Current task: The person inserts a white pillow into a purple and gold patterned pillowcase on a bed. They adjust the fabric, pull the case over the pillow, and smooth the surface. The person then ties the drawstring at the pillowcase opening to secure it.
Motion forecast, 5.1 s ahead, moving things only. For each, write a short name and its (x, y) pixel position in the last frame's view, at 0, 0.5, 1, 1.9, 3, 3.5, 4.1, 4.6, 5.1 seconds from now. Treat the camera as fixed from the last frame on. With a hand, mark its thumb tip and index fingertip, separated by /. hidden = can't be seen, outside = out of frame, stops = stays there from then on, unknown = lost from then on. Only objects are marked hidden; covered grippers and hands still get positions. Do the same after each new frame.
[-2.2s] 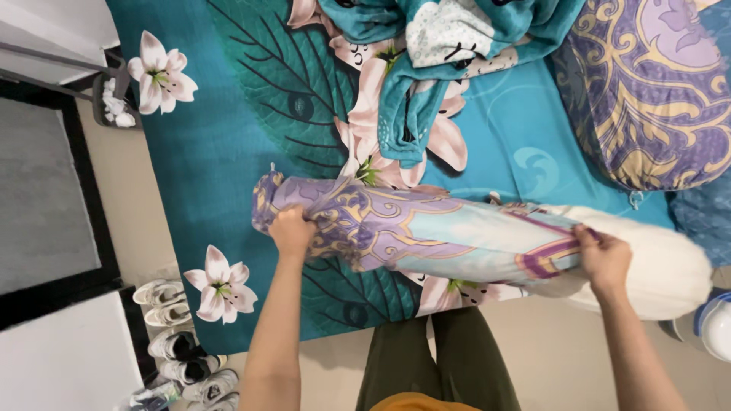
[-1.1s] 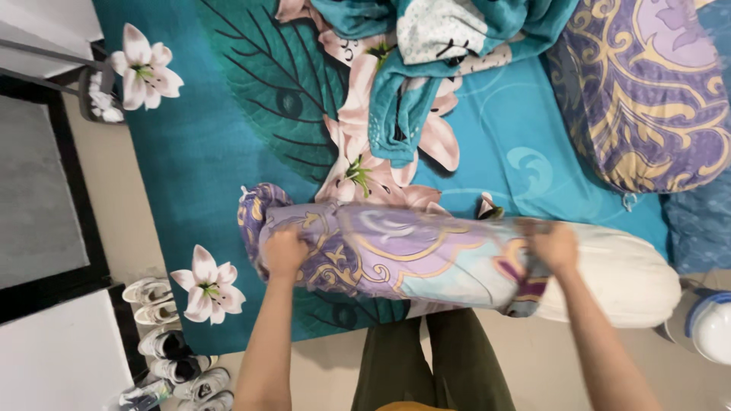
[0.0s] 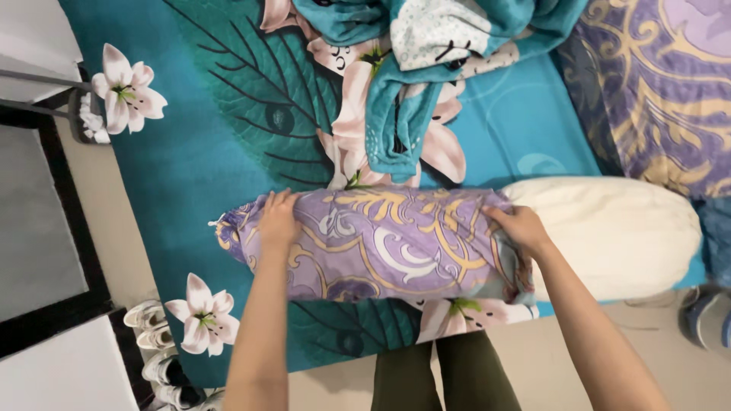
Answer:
purple and gold patterned pillowcase: (383, 243) (403, 246) (393, 241) (387, 258) (402, 212) (386, 214) (411, 208) (397, 209) (415, 213)
white bolster pillow: (611, 234) (628, 231) (617, 239) (645, 286) (648, 216) (630, 207) (647, 199) (623, 215) (663, 232)
left hand: (295, 219)/(295, 195) (294, 211)/(294, 211) (313, 282)/(313, 290) (327, 274)/(325, 241) (288, 189)/(287, 181) (310, 181)/(310, 167) (310, 182)/(311, 173) (307, 250)/(315, 264) (268, 211)/(268, 212)
right hand: (488, 211)/(492, 221) (560, 190)/(555, 195) (505, 303)/(505, 297) (573, 211)/(583, 192) (580, 230)/(574, 232) (519, 166)/(534, 181) (588, 164)/(577, 168) (490, 260)/(497, 271) (604, 262)/(602, 285)

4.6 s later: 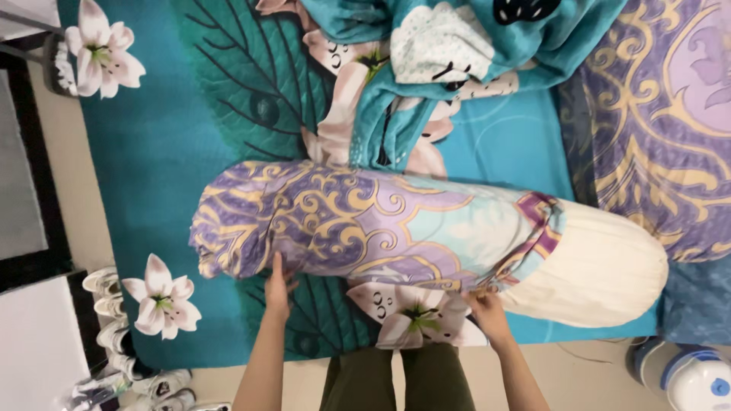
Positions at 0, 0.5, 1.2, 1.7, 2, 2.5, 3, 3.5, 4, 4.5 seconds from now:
purple and gold patterned pillowcase: (375, 225) (391, 237) (389, 232) (416, 239) (387, 238) (358, 230) (370, 220) (367, 260) (376, 293) (388, 289)
white bolster pillow: (596, 268) (631, 301) (631, 313) (668, 313) (607, 308) (635, 376) (558, 387) outside outside outside
left hand: (276, 257)/(285, 269) (239, 215)/(239, 214) (353, 218)/(338, 187) (291, 233)/(248, 235) (374, 273)/(372, 266) (394, 226)/(402, 228) (517, 350)/(506, 331) (545, 371)/(538, 356) outside outside
right hand: (461, 290)/(466, 301) (570, 314)/(565, 334) (553, 258)/(562, 268) (622, 278)/(607, 272) (535, 336)/(529, 326) (555, 327)/(551, 320) (550, 301)/(547, 302) (540, 396)/(599, 335) (522, 400)/(538, 353) (558, 371)/(563, 349)

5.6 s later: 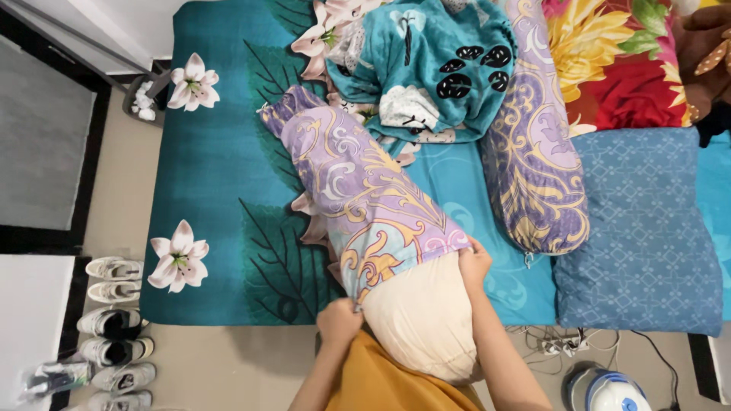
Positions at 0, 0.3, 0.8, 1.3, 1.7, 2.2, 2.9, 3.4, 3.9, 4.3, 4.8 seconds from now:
purple and gold patterned pillowcase: (360, 196) (367, 190) (388, 188) (379, 172) (393, 187) (388, 190) (375, 202) (366, 192) (357, 194) (353, 186) (362, 190)
white bolster pillow: (425, 316) (457, 301) (501, 288) (497, 253) (512, 257) (506, 252) hidden hidden hidden hidden (451, 246)
left hand: (362, 308)/(354, 308) (405, 313)/(403, 308) (398, 293)/(390, 296) (322, 221)/(317, 222) (322, 166)/(315, 183) (324, 196)/(320, 207) (277, 167)/(274, 163) (219, 174)/(216, 162) (262, 175)/(261, 178) (290, 193)/(289, 185) (259, 180)/(257, 176)
right hand: (463, 240)/(465, 234) (484, 215)/(485, 206) (501, 229)/(500, 215) (431, 226)/(424, 218) (379, 249)/(374, 246) (354, 248)/(352, 244) (321, 219)/(320, 212) (309, 204)/(307, 198) (293, 187)/(299, 173) (284, 177)/(292, 183) (290, 181)/(291, 187)

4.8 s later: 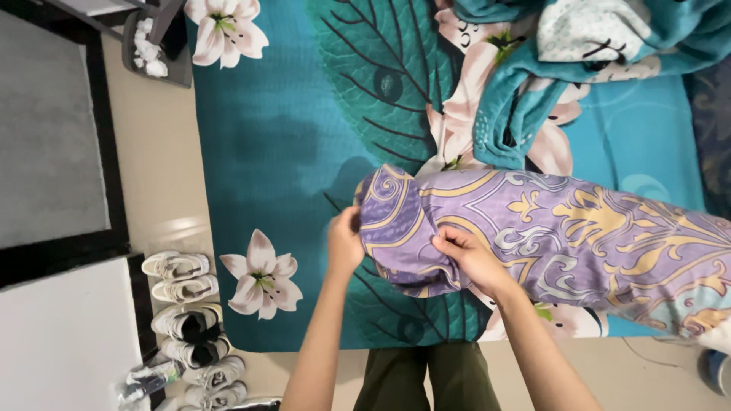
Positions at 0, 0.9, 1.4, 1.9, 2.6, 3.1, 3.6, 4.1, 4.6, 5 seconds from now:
purple and gold patterned pillowcase: (546, 240) (556, 244) (548, 238) (533, 237) (540, 242) (551, 245) (563, 260) (565, 262) stops
left hand: (370, 222)/(364, 212) (358, 238)/(363, 230) (375, 246)/(376, 234) (368, 210)/(371, 201) (364, 241)/(371, 230) (357, 252)/(362, 244) (388, 291)/(382, 294) (395, 297)/(384, 304) (403, 319)/(391, 323) (399, 345)/(389, 348)
right hand: (434, 240)/(437, 250) (414, 257)/(422, 270) (412, 256)/(413, 269) (422, 264)/(414, 269) (403, 232)/(419, 240) (470, 245)/(484, 247) (535, 245)/(550, 240) (439, 305)/(455, 302) (428, 239)/(468, 234) (477, 216)/(484, 218)

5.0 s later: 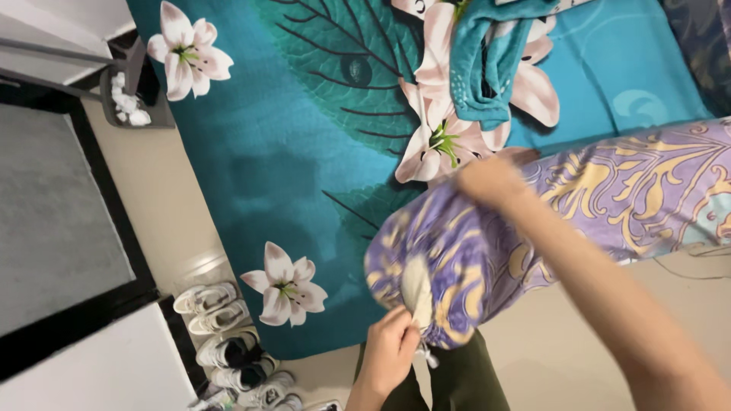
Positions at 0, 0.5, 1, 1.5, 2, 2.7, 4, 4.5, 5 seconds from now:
purple and gold patterned pillowcase: (560, 211) (553, 209) (581, 257) (595, 359) (601, 385) (653, 396) (546, 272) (506, 234) (492, 225)
white bolster pillow: hidden hidden outside outside outside outside outside (720, 195) (657, 180)
left hand: (416, 324)/(407, 329) (414, 288)/(405, 297) (447, 317)/(432, 327) (460, 352)/(447, 359) (471, 365)/(461, 373) outside (388, 344)/(382, 348) (346, 274)/(353, 272) (346, 264)/(349, 266)
right hand: (468, 184)/(475, 185) (490, 263)/(494, 270) (453, 331)/(447, 333) (462, 375)/(452, 382) (486, 389)/(491, 391) (507, 353)/(498, 348) (512, 277)/(516, 263) (447, 198)/(444, 191) (399, 202)/(408, 198)

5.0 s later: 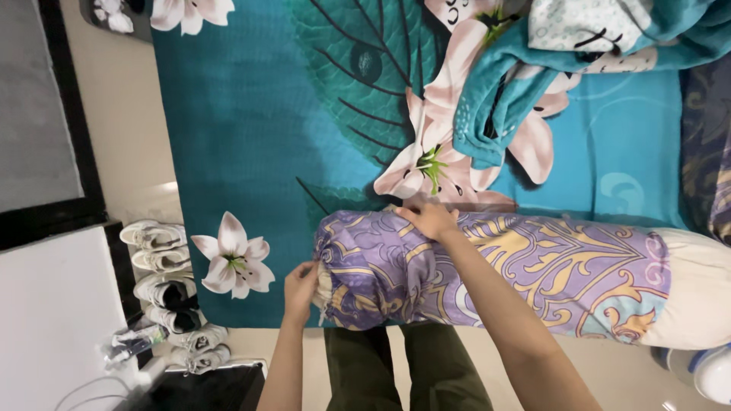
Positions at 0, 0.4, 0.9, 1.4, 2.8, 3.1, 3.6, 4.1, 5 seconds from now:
purple and gold patterned pillowcase: (491, 268) (493, 274) (501, 281) (511, 305) (488, 346) (496, 354) (456, 233) (462, 219) (466, 239)
white bolster pillow: (697, 289) (705, 290) outside outside outside outside (706, 297) (695, 272) (677, 279)
left hand: (319, 263)/(322, 265) (325, 265)/(322, 256) (320, 277)/(317, 274) (303, 306)/(302, 301) (342, 305)/(332, 302) (333, 307)/(330, 301) (270, 215)/(258, 205) (337, 222)/(296, 176) (329, 242)/(283, 188)
right hand: (397, 213)/(407, 208) (406, 226)/(409, 224) (464, 207)/(468, 207) (510, 284)/(511, 282) (533, 384)/(517, 394) (562, 387)/(558, 379) (492, 294)/(475, 304) (413, 202)/(438, 206) (493, 238)/(502, 246)

